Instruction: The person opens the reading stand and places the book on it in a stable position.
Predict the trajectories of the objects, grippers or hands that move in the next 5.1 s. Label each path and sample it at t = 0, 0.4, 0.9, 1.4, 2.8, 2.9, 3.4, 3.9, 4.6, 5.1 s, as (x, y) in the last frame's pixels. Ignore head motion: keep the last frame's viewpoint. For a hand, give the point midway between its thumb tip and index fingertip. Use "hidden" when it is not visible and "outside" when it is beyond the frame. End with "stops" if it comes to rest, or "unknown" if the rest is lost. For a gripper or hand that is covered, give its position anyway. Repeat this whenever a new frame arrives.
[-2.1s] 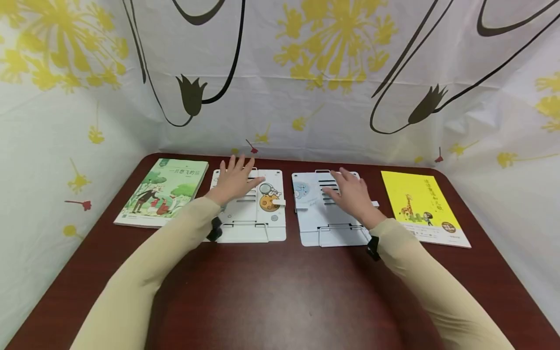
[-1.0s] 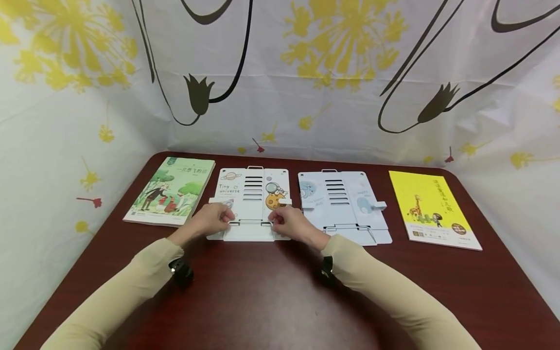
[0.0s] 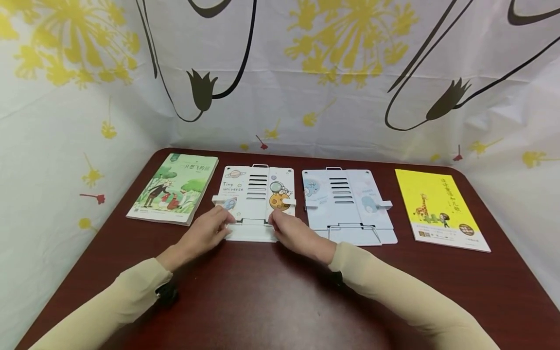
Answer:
left hand: (236, 227) (236, 234) (223, 182) (226, 183) (222, 176) (222, 176) (218, 166) (260, 146) (274, 154) (274, 156)
right hand: (277, 227) (276, 233) (305, 188) (300, 191) (301, 184) (301, 184) (303, 187) (304, 188) (303, 191) (303, 193)

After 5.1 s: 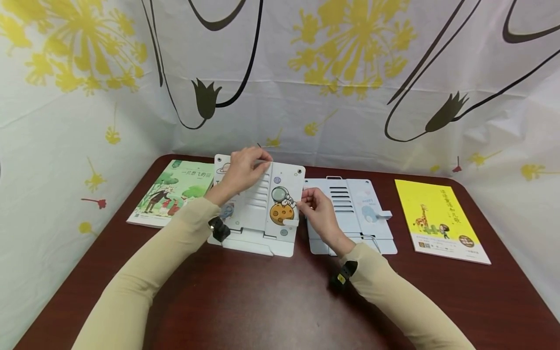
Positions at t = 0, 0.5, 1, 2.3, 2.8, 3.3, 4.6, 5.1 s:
white astronaut-print book stand: (256, 203) (255, 204) (250, 207) (242, 221) (240, 222) (242, 222) stops
left hand: (276, 163) (275, 166) (269, 173) (254, 194) (253, 196) (254, 196) (253, 193) (255, 188)
right hand: (303, 201) (316, 194) (306, 187) (290, 187) (290, 186) (296, 182) (286, 212) (291, 221)

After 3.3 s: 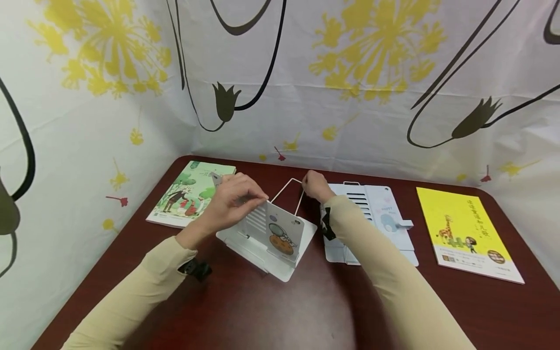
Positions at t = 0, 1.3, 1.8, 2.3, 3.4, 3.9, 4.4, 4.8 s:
white astronaut-print book stand: (257, 226) (260, 225) (261, 225) (256, 218) (249, 218) (253, 219) (256, 218) (260, 219)
left hand: (271, 200) (270, 197) (272, 192) (267, 184) (261, 185) (270, 188) (279, 190) (286, 194)
right hand: (312, 187) (302, 217) (306, 226) (304, 230) (287, 239) stops

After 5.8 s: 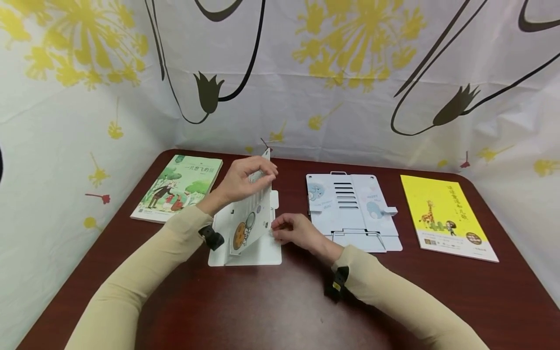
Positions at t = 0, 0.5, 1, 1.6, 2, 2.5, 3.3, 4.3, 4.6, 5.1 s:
white astronaut-print book stand: (250, 212) (249, 212) (248, 209) (251, 198) (247, 190) stops
left hand: (277, 177) (255, 161) (256, 170) (231, 169) (222, 173) (218, 175) (202, 170) (153, 191) (151, 192) (149, 195)
right hand: (277, 233) (259, 253) (257, 240) (297, 205) (299, 183) (299, 172) (290, 174) (200, 216) (201, 215) (193, 219)

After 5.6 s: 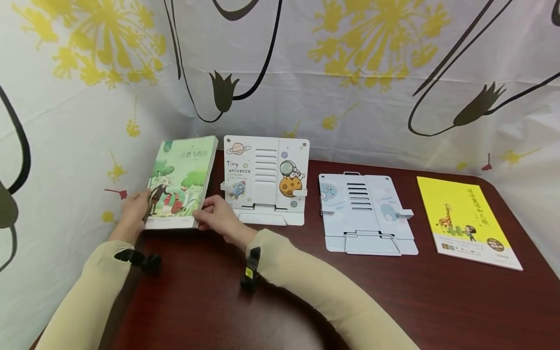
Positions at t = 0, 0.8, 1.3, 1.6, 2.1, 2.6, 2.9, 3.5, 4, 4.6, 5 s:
green illustrated book: (180, 183) (241, 136) (262, 138) (262, 147) (264, 161) (264, 172) stops
left hand: (150, 189) (212, 152) (234, 154) (236, 162) (238, 172) (237, 180) (237, 181) (249, 172) (319, 202) (347, 235) (351, 238)
right hand: (201, 210) (283, 168) (301, 168) (301, 176) (300, 184) (300, 187) (300, 188) (308, 184) (360, 195) (406, 234) (402, 240)

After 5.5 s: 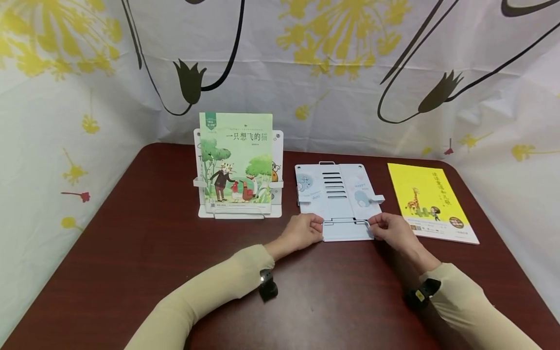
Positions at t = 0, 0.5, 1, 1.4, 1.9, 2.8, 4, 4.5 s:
pale blue book stand: (338, 199) (338, 200) (338, 201) (339, 202) (340, 202) (339, 202) (346, 197) (350, 196)
left hand: (329, 230) (329, 231) (328, 229) (331, 231) (321, 197) (306, 189) (314, 183) (314, 181)
right hand: (373, 227) (373, 228) (374, 228) (379, 235) (395, 201) (379, 192) (389, 190) (397, 192)

